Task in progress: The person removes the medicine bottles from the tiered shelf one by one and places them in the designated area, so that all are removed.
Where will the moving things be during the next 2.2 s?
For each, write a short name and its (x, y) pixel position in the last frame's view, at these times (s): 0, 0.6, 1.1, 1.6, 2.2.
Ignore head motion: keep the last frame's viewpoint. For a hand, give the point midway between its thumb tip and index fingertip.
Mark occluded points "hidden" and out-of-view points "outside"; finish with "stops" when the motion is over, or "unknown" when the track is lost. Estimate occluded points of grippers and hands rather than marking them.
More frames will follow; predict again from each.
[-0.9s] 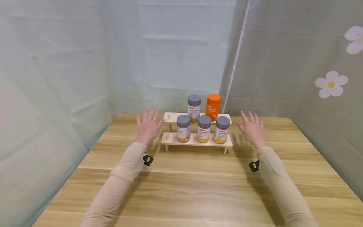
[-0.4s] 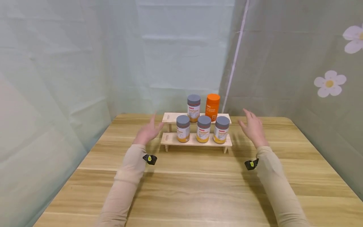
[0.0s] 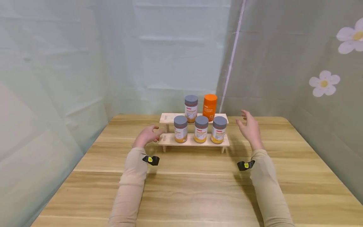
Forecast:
left hand: (154, 128) (158, 135) stops
right hand: (234, 114) (228, 114) (226, 114) (220, 112) (208, 104)

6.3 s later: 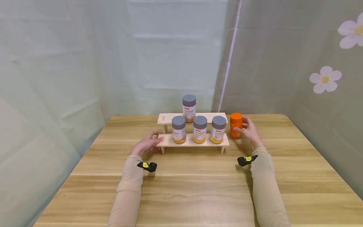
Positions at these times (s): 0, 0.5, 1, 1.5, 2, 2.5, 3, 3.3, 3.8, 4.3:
right hand: (232, 123) (234, 125) (234, 125) (235, 124) (238, 123) (246, 113) (240, 107) (228, 105) (214, 103) (199, 104)

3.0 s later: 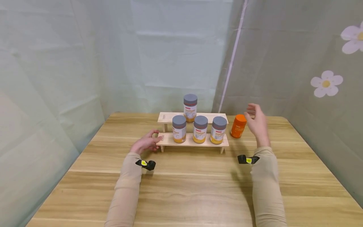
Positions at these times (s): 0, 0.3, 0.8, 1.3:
right hand: (241, 108) (229, 106) (216, 104) (201, 104)

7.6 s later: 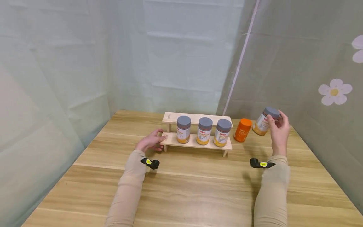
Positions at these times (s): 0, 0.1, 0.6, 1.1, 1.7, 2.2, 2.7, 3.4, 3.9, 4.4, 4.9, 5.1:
gray-capped medicine bottle with white and orange label: (265, 121) (266, 122) (261, 126) (263, 131) (265, 134) (265, 134) (265, 134) (261, 130) stops
right hand: (268, 113) (267, 114) (262, 119) (263, 124) (262, 127) (265, 126) (265, 126) (262, 123) (263, 122) (264, 122) (267, 121) (268, 119)

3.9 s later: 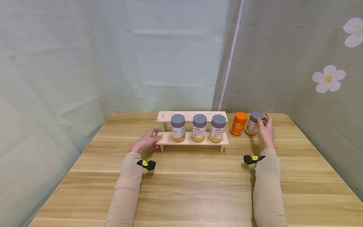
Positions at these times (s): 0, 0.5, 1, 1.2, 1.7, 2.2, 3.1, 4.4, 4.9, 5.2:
gray-capped medicine bottle with white and yellow label: (217, 129) (217, 129) (217, 129) (217, 129) (217, 129) (217, 129) (217, 129) (221, 127) (239, 122) (251, 121)
right hand: (258, 115) (259, 115) (262, 113) (263, 112) (257, 106) (233, 108) (215, 119) (216, 123) (233, 118) (247, 117)

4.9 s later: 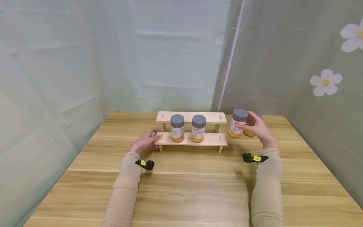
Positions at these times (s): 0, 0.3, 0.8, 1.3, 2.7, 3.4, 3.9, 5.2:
gray-capped medicine bottle with white and yellow label: (238, 123) (250, 123) (260, 122) (264, 128) (271, 132) (271, 131) (269, 129) (269, 126)
right hand: (232, 119) (246, 118) (256, 119) (260, 123) (270, 132) (269, 131) (268, 130) (266, 127)

